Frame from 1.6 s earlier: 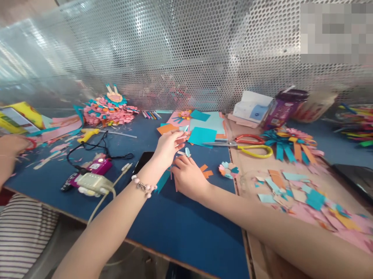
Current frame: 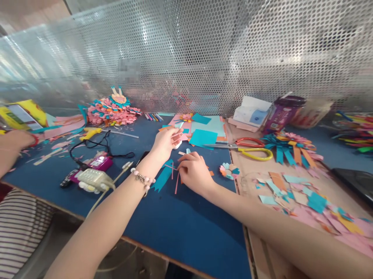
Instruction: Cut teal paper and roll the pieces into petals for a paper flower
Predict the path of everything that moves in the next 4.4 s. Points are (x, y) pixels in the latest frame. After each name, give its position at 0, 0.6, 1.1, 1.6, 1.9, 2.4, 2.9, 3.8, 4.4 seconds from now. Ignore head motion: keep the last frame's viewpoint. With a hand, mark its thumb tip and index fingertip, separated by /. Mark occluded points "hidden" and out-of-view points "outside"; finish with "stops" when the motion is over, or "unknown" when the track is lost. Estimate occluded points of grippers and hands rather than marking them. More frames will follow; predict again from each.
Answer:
small light teal paper piece: (181, 126) (180, 123) (181, 123) (182, 125) (179, 122) (175, 119) (177, 121) (195, 134) (203, 139)
left hand: (180, 129)/(180, 129) (179, 127)/(178, 127) (180, 127)/(179, 127) (180, 129)/(179, 129) (177, 127)/(177, 125) (175, 124)/(175, 123) (175, 125)/(176, 125) (194, 137)/(194, 136) (204, 141)/(202, 140)
right hand: (184, 167)/(177, 170) (179, 166)/(177, 169) (174, 166)/(170, 167) (173, 169)/(170, 169) (175, 171)/(170, 171) (182, 163)/(171, 164) (185, 164)/(177, 166) (198, 136)/(197, 135) (207, 138)/(204, 142)

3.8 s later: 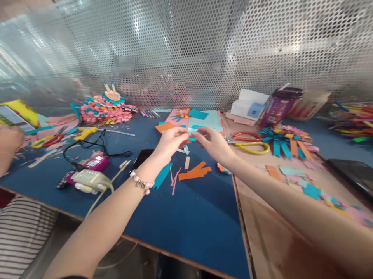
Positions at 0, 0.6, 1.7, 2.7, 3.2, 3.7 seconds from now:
small light teal paper piece: (192, 131) (200, 136) stops
left hand: (191, 134)/(190, 133) (201, 138)/(199, 137) (202, 139)/(201, 137) (199, 136)/(199, 135) stops
right hand: (195, 133)/(194, 132) (203, 135)/(201, 139) (203, 135)/(204, 140) (203, 135)/(205, 141) (205, 134)/(206, 141) (198, 139)/(203, 148)

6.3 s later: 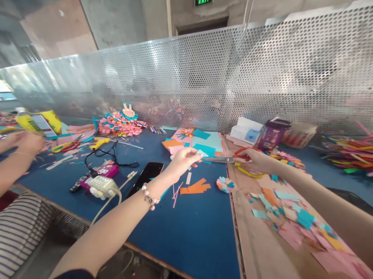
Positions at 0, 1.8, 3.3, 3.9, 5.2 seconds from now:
scissors with yellow and red handles: (235, 160) (252, 177) (243, 195) stops
left hand: (202, 156)/(202, 156) (207, 156)/(206, 154) (212, 160)/(205, 155) stops
right hand: (242, 160)/(242, 155) (249, 181)/(243, 182) (239, 200)/(234, 198) (237, 201)/(231, 197) (236, 202)/(235, 203)

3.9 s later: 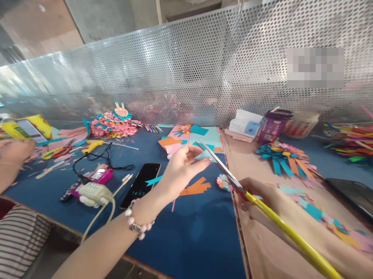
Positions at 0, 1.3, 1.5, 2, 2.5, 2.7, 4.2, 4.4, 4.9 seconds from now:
scissors with yellow and red handles: (245, 194) (244, 193) (245, 194) (245, 196) (244, 195) (243, 195) (247, 188) (248, 190) (247, 186)
left hand: (211, 159)/(204, 154) (212, 161)/(205, 157) (212, 160)/(204, 156) (211, 162)/(203, 157) (212, 162)/(204, 157) (211, 161)/(206, 156) (207, 154)/(209, 164) (207, 152)/(208, 159) (205, 152)/(204, 153)
right hand: (240, 204)/(233, 198) (239, 203)/(238, 203) (242, 205)/(240, 208) (244, 206)/(242, 210) (242, 205)/(244, 211) (240, 203)/(245, 211) (235, 187)/(238, 199) (237, 194)/(238, 197) (241, 187)/(243, 195)

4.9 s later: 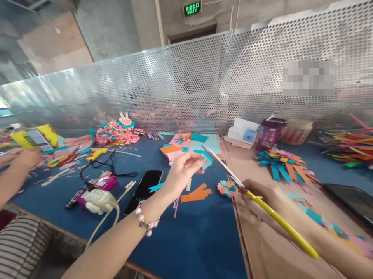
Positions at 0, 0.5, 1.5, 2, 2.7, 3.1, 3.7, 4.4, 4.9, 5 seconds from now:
right hand: (240, 192)/(242, 200) (239, 196)/(239, 202) (241, 202)/(239, 204) (240, 202)/(238, 204) (241, 203)/(239, 204) (241, 203)/(236, 203) (242, 204)/(243, 207) (242, 201)/(243, 206) stops

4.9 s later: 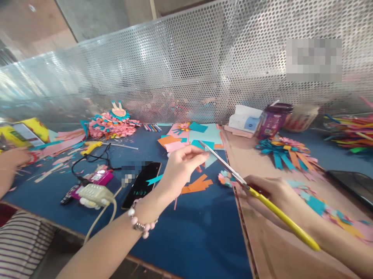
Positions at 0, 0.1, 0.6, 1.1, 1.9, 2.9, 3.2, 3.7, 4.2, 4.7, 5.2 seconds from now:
small light teal paper piece: (210, 159) (210, 159) (210, 159) (207, 155) (212, 155) (210, 170) (207, 169) (206, 173) (209, 177) stops
scissors with yellow and red handles: (248, 188) (248, 188) (248, 187) (249, 170) hidden (233, 155) stops
left hand: (208, 155)/(207, 157) (208, 155)/(207, 157) (208, 153)/(207, 157) (206, 151)/(206, 153) (210, 156)/(208, 156) (208, 165)/(209, 170) (207, 164)/(207, 169) (209, 165)/(209, 170) (210, 169)/(209, 173) (209, 174)/(210, 171) (207, 173)/(210, 169)
right hand: (244, 191)/(246, 197) (244, 191)/(246, 197) (244, 192)/(252, 199) (247, 177)/(255, 184) unknown

